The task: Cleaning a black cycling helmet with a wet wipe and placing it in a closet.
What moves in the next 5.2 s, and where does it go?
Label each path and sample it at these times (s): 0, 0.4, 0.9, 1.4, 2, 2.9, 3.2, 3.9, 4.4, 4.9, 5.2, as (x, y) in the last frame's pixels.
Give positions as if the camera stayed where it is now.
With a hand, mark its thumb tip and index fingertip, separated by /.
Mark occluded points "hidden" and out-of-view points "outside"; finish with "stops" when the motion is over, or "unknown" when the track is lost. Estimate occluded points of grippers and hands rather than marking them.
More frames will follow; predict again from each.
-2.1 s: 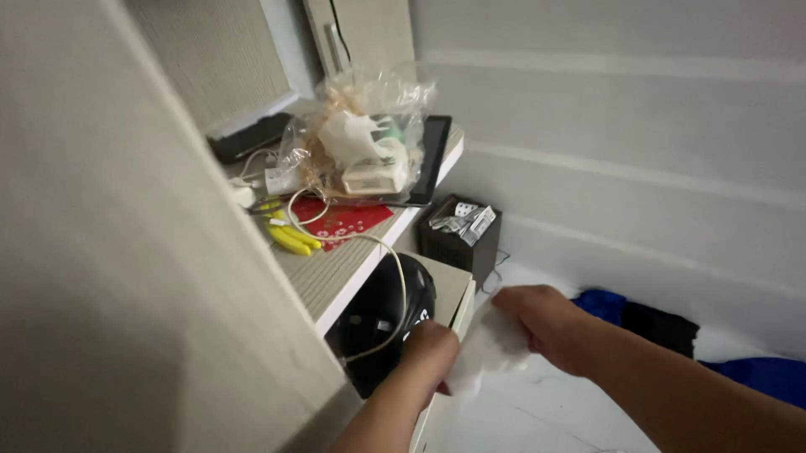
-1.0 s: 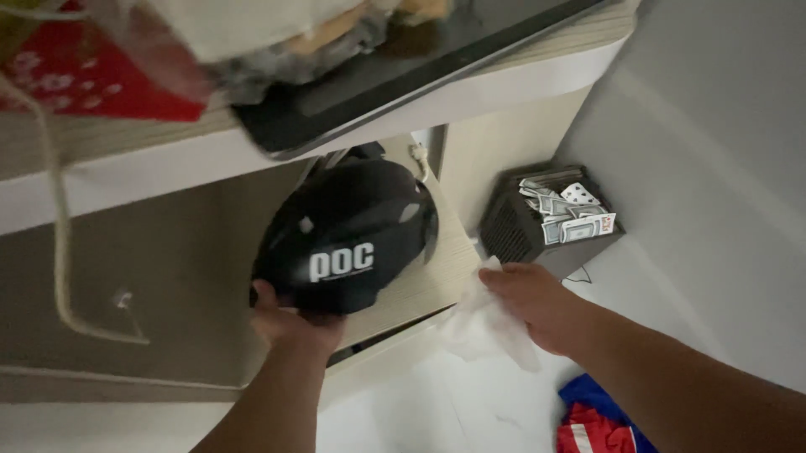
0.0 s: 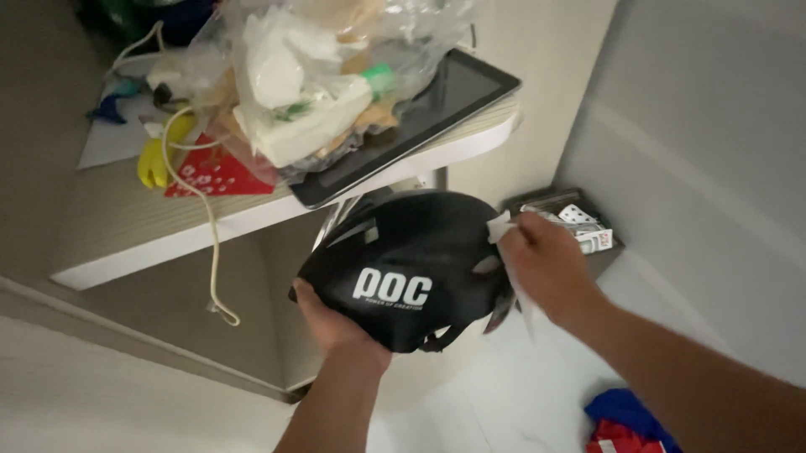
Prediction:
black POC cycling helmet: (403, 268) (424, 258) (520, 247) (587, 323) (581, 258) (581, 260) (563, 235) (580, 279) (579, 206) (551, 185) (543, 183)
white wet wipe: (506, 245) (484, 211) (649, 276) (657, 211) (682, 183) (634, 124) (675, 165) (589, 107) (662, 159) (727, 205) (705, 179)
left hand: (298, 283)/(348, 257) (339, 239)/(387, 227) (406, 207)/(460, 207) (522, 194)/(544, 237) (555, 154)/(562, 204) (569, 168)/(554, 197) (556, 148)/(544, 179) (558, 191)/(548, 221) (502, 102)/(520, 161) (458, 62)/(498, 108) (435, 60)/(494, 95)
right hand: (511, 236)/(507, 238) (458, 268)/(457, 253) (613, 297)/(616, 294) (696, 229)/(660, 227) (672, 279)/(690, 207) (707, 176)/(650, 155) (688, 210)/(661, 170) (668, 150)/(612, 120) (773, 225)/(666, 224) (753, 198)/(686, 194) (764, 186)/(702, 168)

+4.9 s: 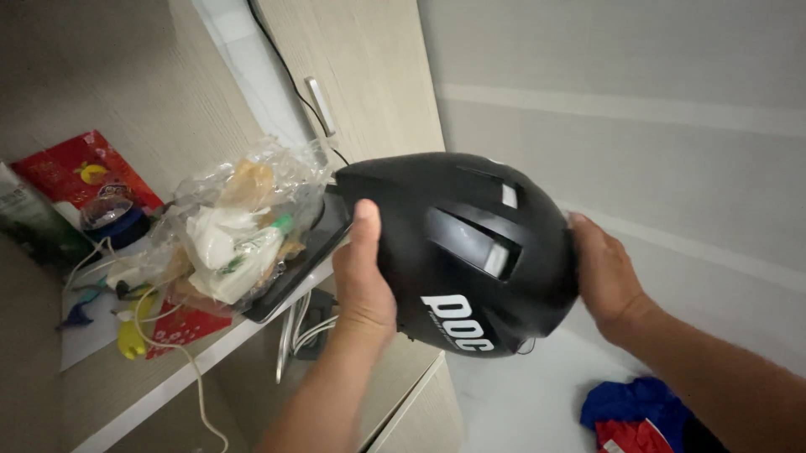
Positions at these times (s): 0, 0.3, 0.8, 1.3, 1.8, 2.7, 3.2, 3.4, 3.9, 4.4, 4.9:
black POC cycling helmet: (463, 252) (458, 253) (481, 263) (475, 288) (493, 281) (473, 248) (455, 251) (451, 235) (469, 231) (476, 242) (510, 256)
white wet wipe: (569, 218) (546, 209) (501, 194) (448, 175) (498, 215) (571, 275) (542, 209) (564, 200) (580, 214) (545, 150) (477, 196)
left hand: (368, 206)/(405, 219) (353, 210)/(399, 213) (372, 218)/(410, 221) (421, 234)/(438, 265) (418, 235)/(427, 281) (380, 200)/(411, 223) (372, 195)/(406, 217) (361, 194)/(398, 216) (360, 219)/(408, 226) (360, 249)/(417, 224) (377, 229)/(440, 221)
right hand: (575, 209)/(547, 220) (568, 204)/(540, 204) (580, 232)/(538, 256) (495, 198)/(469, 186) (549, 209)/(524, 228) (578, 236)/(563, 236) (541, 257)/(549, 228) (527, 250)/(554, 206) (541, 290)/(567, 231) (577, 150)/(576, 141) (458, 257)/(461, 208)

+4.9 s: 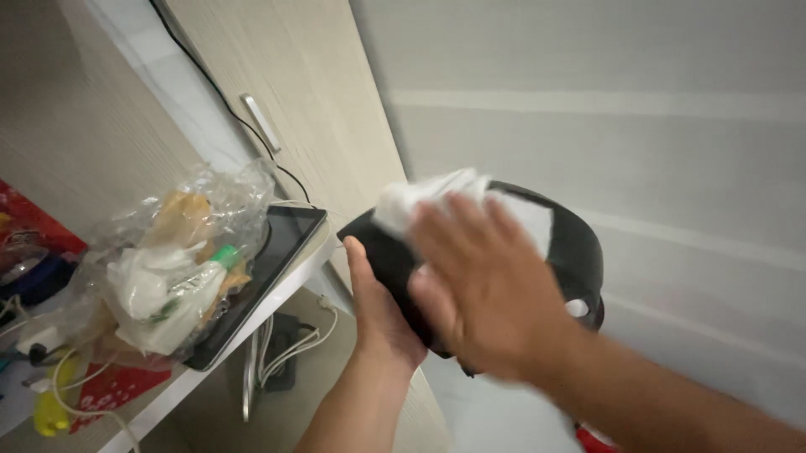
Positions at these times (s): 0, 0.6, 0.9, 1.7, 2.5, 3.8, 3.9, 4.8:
black POC cycling helmet: (485, 258) (490, 300) (504, 320) (493, 311) (500, 313) (468, 242) (469, 235) (473, 288)
white wet wipe: (447, 201) (623, 276) (623, 249) (595, 199) (514, 181) (439, 288) (450, 285) (460, 181)
left hand: (343, 244)/(410, 227) (332, 233)/(410, 228) (336, 244)/(417, 241) (328, 210)/(417, 218) (359, 205)/(437, 220) (376, 190)/(422, 206) (364, 185)/(401, 201) (398, 213)/(432, 234)
right hand: (434, 269)/(431, 215) (573, 198)/(543, 236) (533, 177)/(524, 218) (608, 166)/(569, 188) (554, 192)/(511, 206) (448, 387)/(431, 315) (455, 383)/(442, 309) (475, 212)/(472, 180)

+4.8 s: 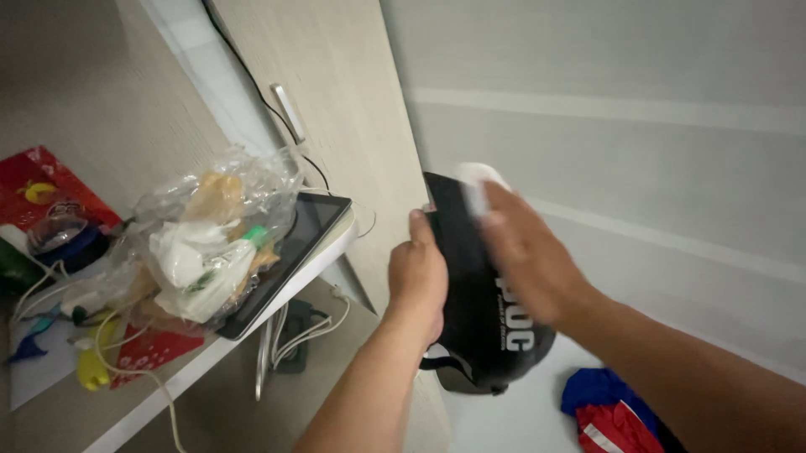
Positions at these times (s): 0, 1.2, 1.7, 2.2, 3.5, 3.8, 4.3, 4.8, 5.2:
black POC cycling helmet: (485, 289) (499, 263) (534, 264) (509, 238) (575, 309) (569, 282) (527, 234) (539, 211) (515, 228)
white wet wipe: (479, 184) (625, 243) (685, 284) (617, 269) (720, 268) (710, 242) (666, 266) (546, 221) (642, 205)
left hand: (415, 212)/(446, 235) (409, 275)/(436, 250) (432, 280)/(467, 255) (434, 283)/(452, 252) (446, 282)/(481, 270) (444, 261)/(478, 245) (441, 270)/(466, 245) (452, 251)/(477, 219) (439, 250)/(470, 223)
right hand: (493, 214)/(490, 184) (636, 246)/(613, 259) (676, 263)/(661, 267) (622, 272)/(634, 270) (657, 269)/(640, 262) (681, 250)/(659, 254) (689, 261)/(642, 286) (534, 299)/(535, 284) (601, 247)/(608, 252)

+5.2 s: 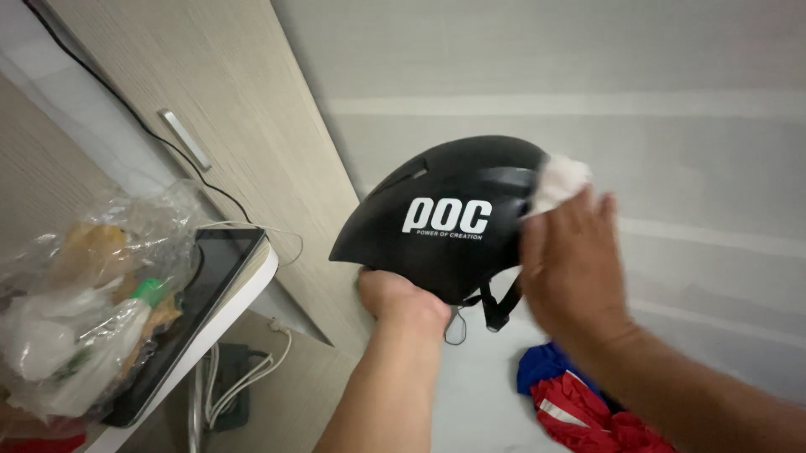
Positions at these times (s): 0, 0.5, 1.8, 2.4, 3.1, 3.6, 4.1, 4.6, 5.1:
black POC cycling helmet: (447, 220) (449, 219) (467, 276) (506, 312) (498, 283) (491, 314) (531, 326) (482, 335) (445, 269)
white wet wipe: (558, 182) (565, 214) (444, 226) (449, 224) (555, 220) (471, 212) (448, 208) (422, 204) (437, 232)
left hand: (374, 255)/(403, 221) (364, 248)/(395, 212) (380, 216)/(423, 215) (427, 208)/(466, 240) (438, 206)/(455, 261) (440, 232)/(449, 282) (452, 232)/(477, 284) (427, 228)/(444, 271) (386, 207)/(440, 239)
right hand: (528, 227)/(535, 231) (560, 240)/(559, 225) (463, 217)/(458, 171) (452, 181)/(444, 150) (558, 206)/(526, 231) (486, 176)/(470, 210) (551, 259)/(537, 278) (452, 224)/(452, 175) (455, 299)/(450, 231)

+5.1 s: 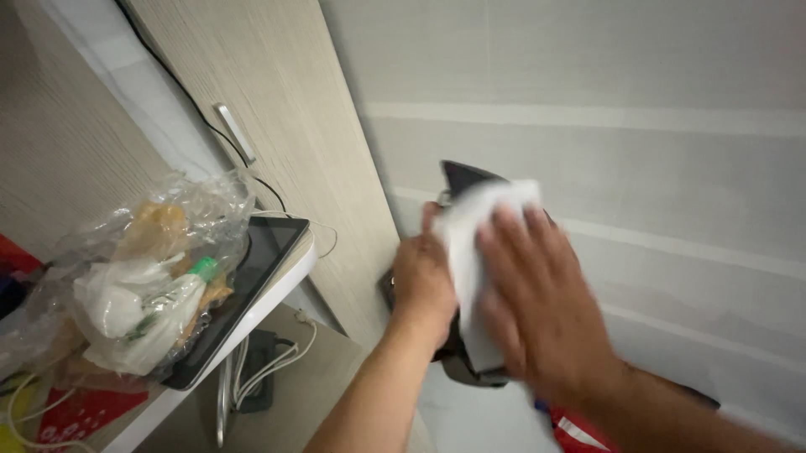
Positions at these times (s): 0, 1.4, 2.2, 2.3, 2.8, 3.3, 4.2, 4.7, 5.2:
black POC cycling helmet: (479, 277) (504, 295) (481, 286) (474, 281) (466, 290) (492, 341) (446, 269) (558, 323) (440, 266)
white wet wipe: (476, 239) (620, 301) (527, 217) (491, 187) (459, 232) (435, 244) (484, 283) (548, 173) (499, 296)
left hand: (425, 212)/(474, 248) (374, 252)/(399, 256) (439, 196)/(465, 215) (457, 199)/(475, 220) (450, 204)/(484, 220) (540, 270)/(533, 248) (455, 222)/(470, 229) (542, 287)/(554, 283) (422, 204)/(454, 207)
right hand: (490, 306)/(490, 238) (581, 261)/(546, 306) (548, 217)/(524, 249) (501, 217)/(494, 195) (502, 284)/(472, 231) (498, 239)/(434, 230) (531, 270)/(505, 218) (535, 187)/(506, 193) (530, 285)/(545, 221)

